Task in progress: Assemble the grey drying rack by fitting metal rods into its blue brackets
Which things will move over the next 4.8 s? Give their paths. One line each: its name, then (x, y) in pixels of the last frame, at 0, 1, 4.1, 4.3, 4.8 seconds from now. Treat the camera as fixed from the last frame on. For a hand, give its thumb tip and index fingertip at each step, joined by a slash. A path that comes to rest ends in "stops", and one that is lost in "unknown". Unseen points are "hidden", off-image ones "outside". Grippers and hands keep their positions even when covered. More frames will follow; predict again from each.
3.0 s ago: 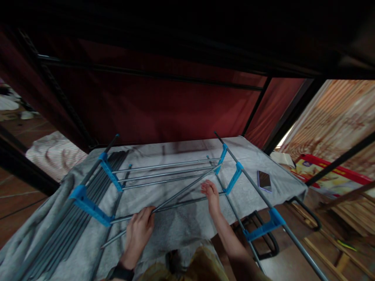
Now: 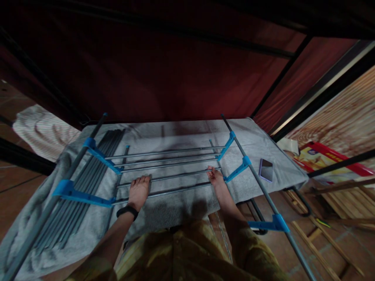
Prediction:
grey metal rod: (170, 177) (168, 173) (168, 169) (171, 168) (172, 164)
left hand: (145, 184)/(149, 180) (126, 181)/(124, 178) (106, 181)/(109, 187) (98, 178)/(108, 183) (99, 163)/(101, 167)
right hand: (211, 167)/(214, 168) (213, 167)/(217, 167) (227, 143)/(227, 146) (226, 151)/(228, 154) (224, 161)/(225, 157)

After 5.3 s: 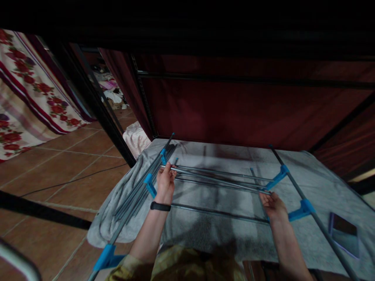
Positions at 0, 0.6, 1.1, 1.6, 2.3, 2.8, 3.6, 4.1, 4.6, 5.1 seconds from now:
grey metal rod: (214, 180) (214, 176) (210, 172) (211, 172) (222, 184) (214, 189) (223, 128) (245, 180) (214, 185) (207, 186)
right hand: (271, 195)/(271, 192) (274, 186)/(276, 184) (274, 174)/(274, 174) (274, 170)/(275, 171) (247, 188)/(249, 188) (236, 194)/(239, 194) (231, 188)/(230, 186) (235, 184)/(236, 180) (230, 186)/(230, 186) (240, 190)/(243, 191)

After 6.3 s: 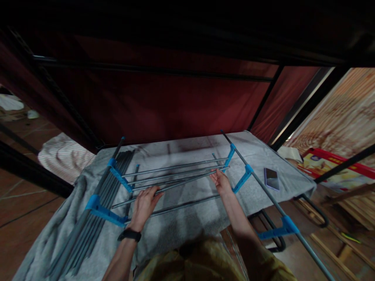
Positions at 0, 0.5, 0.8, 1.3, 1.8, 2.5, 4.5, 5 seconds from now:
left hand: (162, 192)/(161, 191) (164, 191)/(161, 191) (165, 191)/(159, 193) (167, 191)/(161, 194) (168, 190)/(162, 191) (171, 191)/(166, 193) (139, 198)/(134, 195) (134, 198)/(131, 197)
right hand: (216, 169)/(218, 171) (223, 165)/(220, 167) (223, 165)/(219, 167) (223, 170)/(214, 172) (221, 173)/(214, 174) (210, 174)/(208, 178) (212, 173)/(211, 174) (212, 171)/(212, 171)

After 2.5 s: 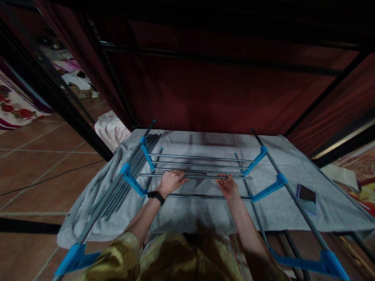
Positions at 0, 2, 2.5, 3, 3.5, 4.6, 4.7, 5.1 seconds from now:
grey metal rod: (196, 176) (197, 174) (192, 172) (197, 171) (194, 169) (198, 166) (198, 166) (204, 166)
left hand: (187, 178)/(182, 178) (159, 176)/(155, 173) (154, 176)/(152, 174) (158, 175)/(157, 172) (160, 173)/(159, 171) (156, 167)/(162, 164) (156, 166)/(161, 163) (157, 161)/(162, 159)
right hand: (229, 173)/(226, 176) (232, 172)/(231, 172) (232, 170)/(233, 170) (245, 166)/(247, 167) (247, 160)/(248, 160) (251, 164)/(243, 162) (251, 165)/(243, 164) (253, 170)/(244, 167)

